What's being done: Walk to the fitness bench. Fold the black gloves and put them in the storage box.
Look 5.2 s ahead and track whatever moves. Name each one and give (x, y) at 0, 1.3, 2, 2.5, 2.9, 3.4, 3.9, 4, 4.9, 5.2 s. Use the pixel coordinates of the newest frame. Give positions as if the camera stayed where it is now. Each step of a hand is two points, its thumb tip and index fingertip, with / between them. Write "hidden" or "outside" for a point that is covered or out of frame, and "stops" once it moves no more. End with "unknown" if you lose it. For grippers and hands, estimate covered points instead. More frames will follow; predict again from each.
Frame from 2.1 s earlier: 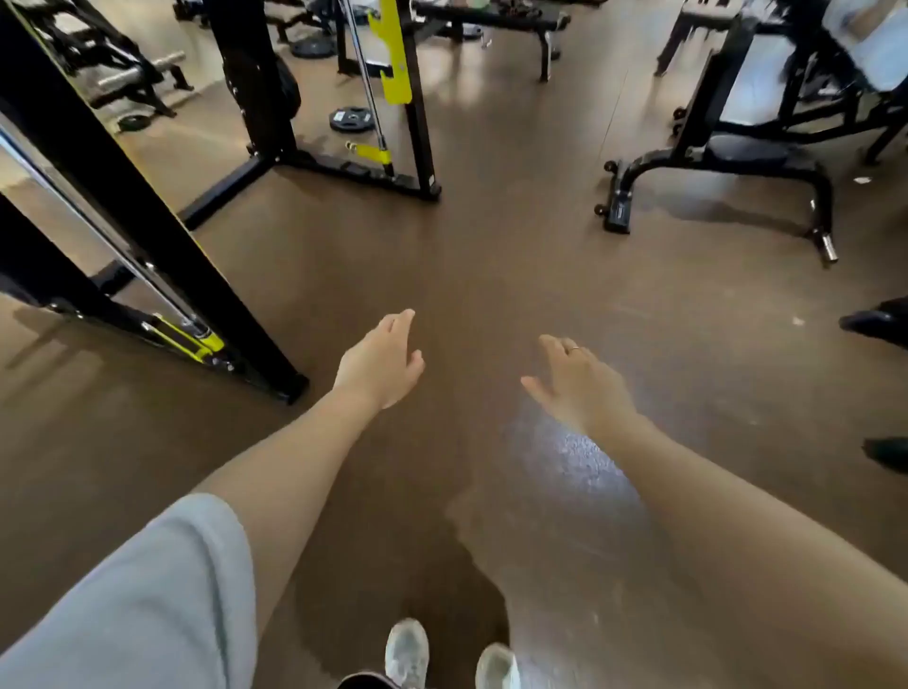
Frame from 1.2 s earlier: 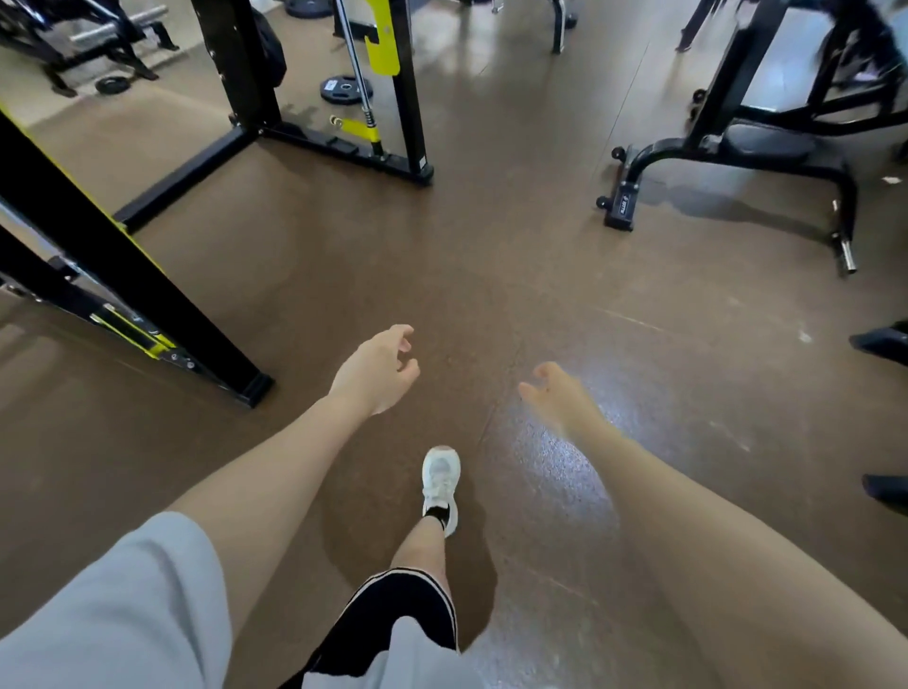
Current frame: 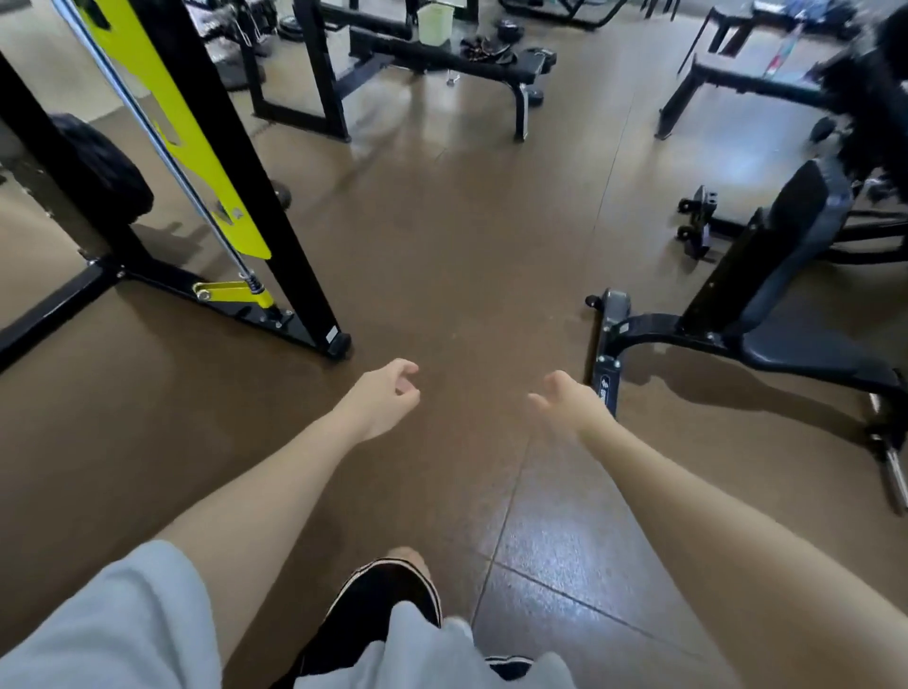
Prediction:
black glove with orange fingertips: hidden (489, 48) (489, 48) (489, 48) (489, 48) (489, 48) (490, 47) (489, 52) (503, 44) (509, 50)
left hand: (417, 388)/(418, 368) (494, 31)/(495, 34) outside outside outside outside/(475, 1) (476, 35)/(474, 36) (478, 44)/(475, 44) (472, 45)/(474, 44) (470, 62)/(479, 59)
right hand: (527, 392)/(546, 380) (532, 42)/(536, 50) outside outside outside (500, 7)/(500, 14) (496, 42)/(498, 48) (494, 48)/(498, 52) (508, 44)/(510, 43) (503, 56)/(499, 54)

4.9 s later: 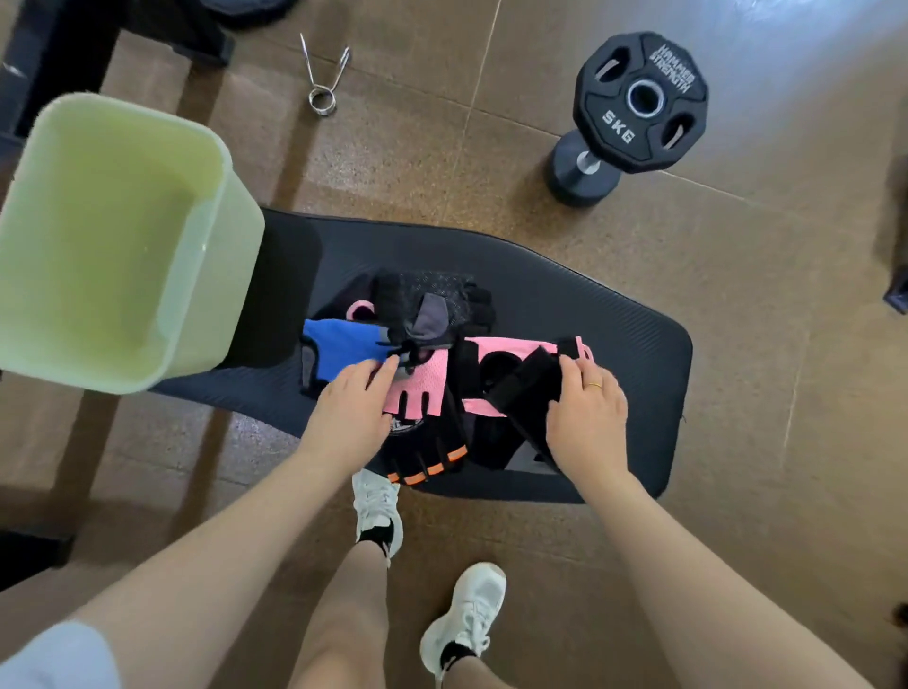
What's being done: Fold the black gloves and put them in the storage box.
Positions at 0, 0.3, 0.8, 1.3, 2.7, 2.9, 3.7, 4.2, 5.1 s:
black glove with orange fingertips: (536, 391) (563, 397) (576, 409) (563, 482) (570, 433) (570, 426) (566, 426) (566, 426) (561, 446)
black glove with orange fingertips: (423, 443) (425, 439) (437, 430) (462, 394) (418, 377) (415, 370) (415, 368) (420, 369) (421, 388)
left hand: (382, 417)/(390, 365) (390, 522)/(427, 451) (432, 450)/(440, 438) (440, 392)/(456, 398) (459, 428)/(476, 385) (454, 408)/(477, 377) (449, 406)/(480, 381) (470, 413)/(479, 378) (470, 432)/(476, 416)
right hand: (564, 403)/(565, 358) (531, 430)/(515, 398) (521, 395)/(511, 378) (511, 423)/(510, 418) (478, 415)/(482, 382) (478, 428)/(487, 412) (478, 400)/(485, 386) (458, 473)/(460, 469) (562, 394)/(555, 402)

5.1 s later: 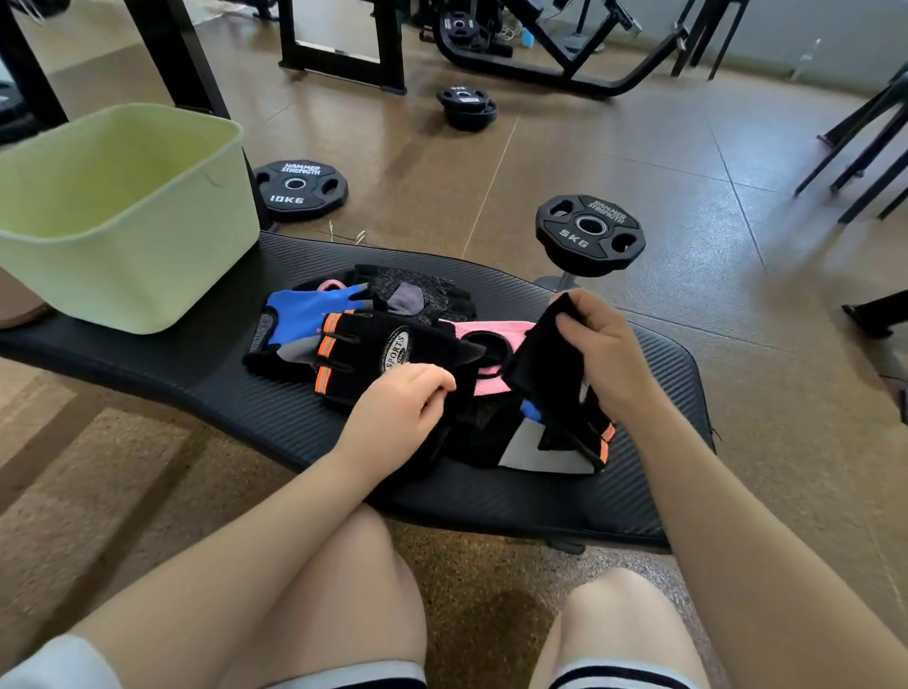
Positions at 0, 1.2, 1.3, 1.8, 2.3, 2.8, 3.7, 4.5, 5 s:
black glove with orange fingertips: (556, 384) (561, 395) (554, 397) (546, 386) (538, 385) (538, 384) (540, 380) (536, 353) (276, 180)
black glove with orange fingertips: (386, 358) (374, 363) (375, 362) (376, 363) (374, 359) (376, 358) (376, 360) (329, 356) (146, 247)
left hand: (442, 394)/(451, 392) (439, 388)/(450, 362) (444, 397)/(451, 370) (450, 391)/(451, 378) (442, 399)/(456, 390) (443, 400)/(451, 398) (442, 416)/(440, 414) (421, 376)/(418, 301) (213, 175)/(208, 161)
right hand: (547, 320)/(538, 316) (478, 351)/(480, 327) (487, 356)/(486, 325) (470, 399)/(475, 404) (470, 451)/(466, 421) (454, 407)/(454, 410) (459, 416)/(461, 408) (427, 346)/(423, 325) (265, 159)/(260, 142)

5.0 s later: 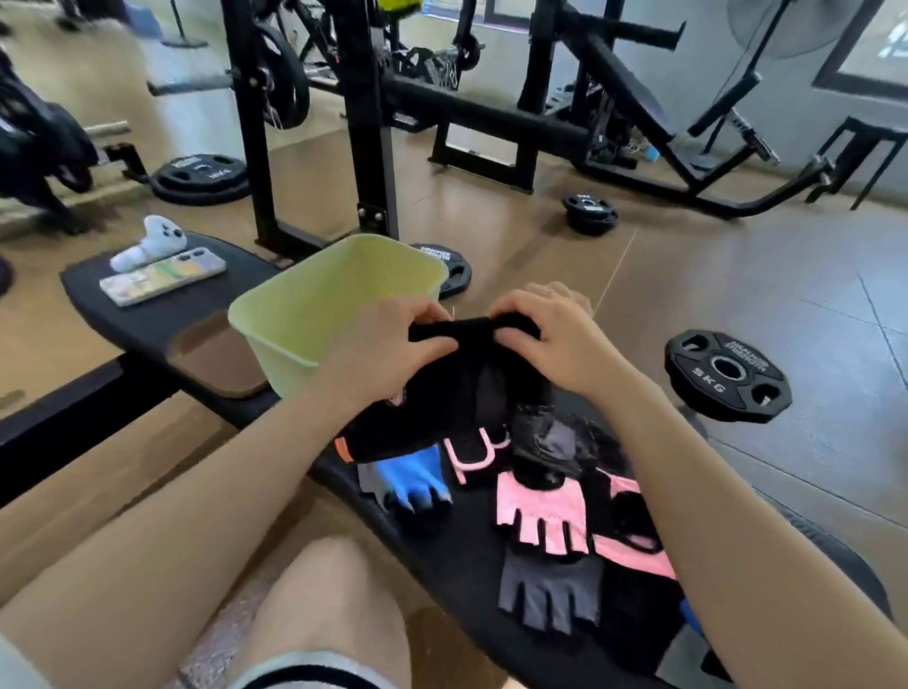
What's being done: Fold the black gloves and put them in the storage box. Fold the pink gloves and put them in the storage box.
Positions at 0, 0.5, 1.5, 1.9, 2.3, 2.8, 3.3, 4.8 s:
black glove with orange fingertips: (525, 372) (399, 249) (367, 271) (392, 277) (380, 287) (375, 315) (361, 287) hidden
black glove with orange fingertips: (409, 405) (316, 325) (334, 337) (320, 321) (321, 336) (338, 365) (300, 313) hidden
pink fingerless glove: (542, 504) (542, 504) (542, 504) (542, 504) (542, 504) (542, 504) (542, 504) (585, 537)
left hand: (456, 341)/(455, 330) (326, 273)/(317, 265) (343, 342)/(344, 316) (336, 281)/(327, 235) (332, 293)/(340, 282) (337, 357)/(340, 345) (445, 309)/(459, 307) (651, 496)/(659, 505)
right hand: (493, 327)/(488, 309) (354, 264)/(330, 261) (373, 269)/(360, 263) (384, 271)/(368, 277) (381, 275)/(372, 280) (388, 330)/(385, 332) (507, 370)/(498, 367) (653, 515)/(648, 512)

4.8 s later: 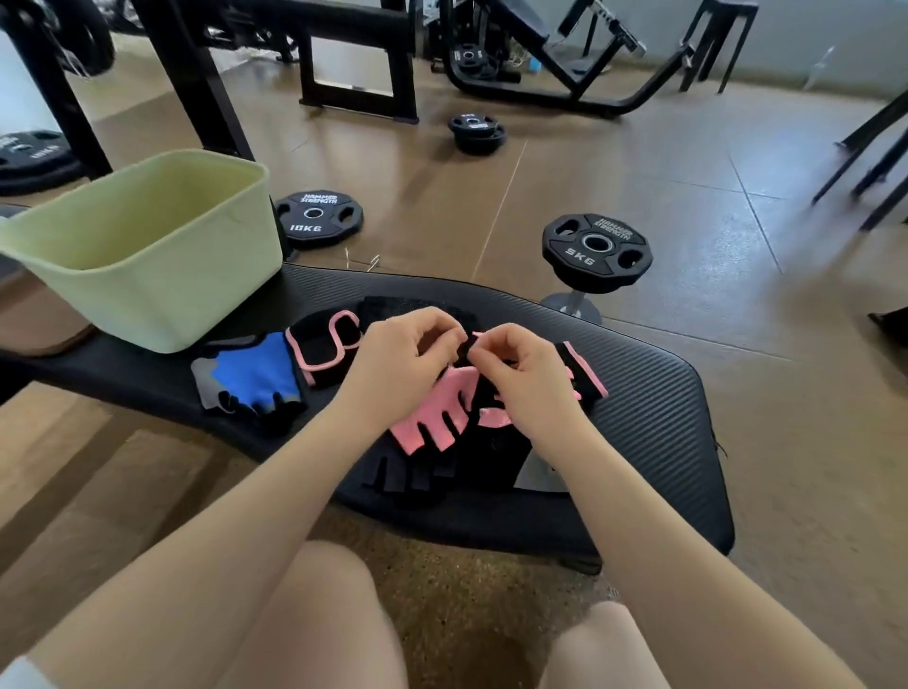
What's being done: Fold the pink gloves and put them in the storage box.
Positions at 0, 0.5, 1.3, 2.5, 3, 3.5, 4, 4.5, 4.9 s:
pink fingerless glove: (437, 398) (408, 406) (475, 397) (422, 446) (427, 436) (433, 446) (430, 447) (390, 428) (376, 417)
left hand: (459, 330)/(467, 336) (367, 398)/(371, 374) (437, 379)/(444, 385) (440, 405)/(454, 406) (417, 394)/(441, 390) (435, 403)/(447, 398) (439, 413)/(445, 425) (349, 359)/(360, 365) (401, 385)/(403, 345)
right hand: (471, 351)/(467, 349) (406, 415)/(432, 352) (487, 398)/(507, 373) (448, 404)/(443, 404) (434, 407)/(449, 392) (429, 411)/(441, 396) (451, 419)/(450, 425) (504, 426)/(514, 431) (464, 426)/(478, 452)

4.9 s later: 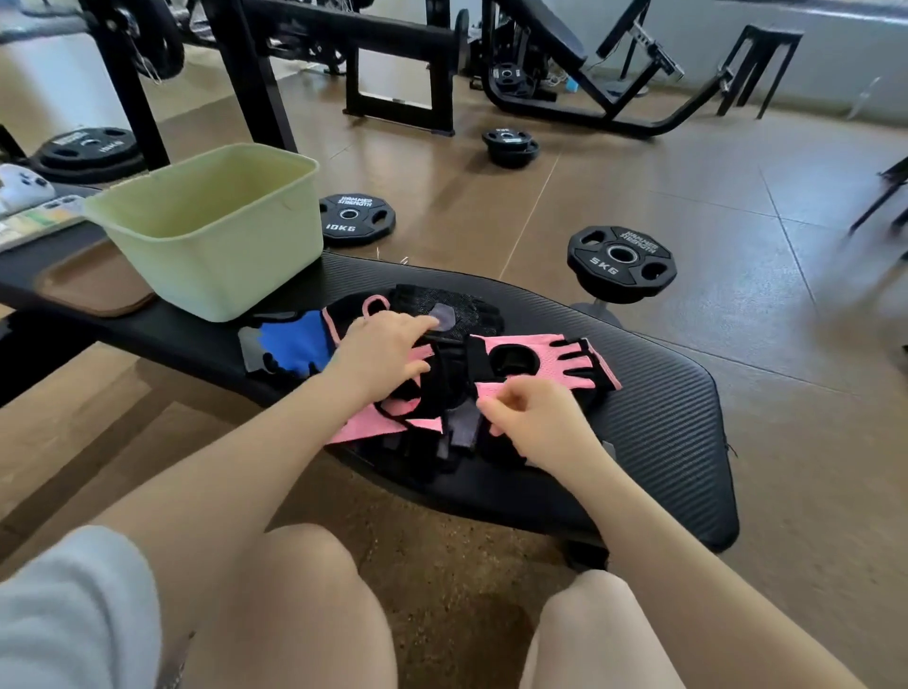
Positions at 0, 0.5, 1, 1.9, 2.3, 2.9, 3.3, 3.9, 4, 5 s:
pink fingerless glove: (397, 401) (383, 398) (380, 396) (377, 401) (371, 391) (367, 389) (372, 388) (374, 390) (376, 391) (385, 398)
pink fingerless glove: (532, 364) (531, 365) (500, 386) (469, 387) (471, 381) (477, 372) (475, 377) (469, 377) (470, 375) (472, 370)
left hand: (426, 363)/(430, 327) (431, 421)/(421, 371) (441, 396)/(423, 370) (389, 336)/(393, 336) (411, 361)/(415, 358) (433, 406)/(429, 377) (420, 406)/(425, 379) (411, 397)/(421, 386) (400, 387)/(420, 387) (433, 366)/(416, 335)
right hand: (481, 400)/(494, 423) (495, 366)/(495, 367) (485, 361)/(469, 350) (430, 354)/(428, 353) (437, 352)/(444, 343) (436, 408)/(446, 399) (428, 478)/(418, 433) (437, 369)/(457, 388) (431, 362)/(444, 373) (442, 362)/(442, 335)

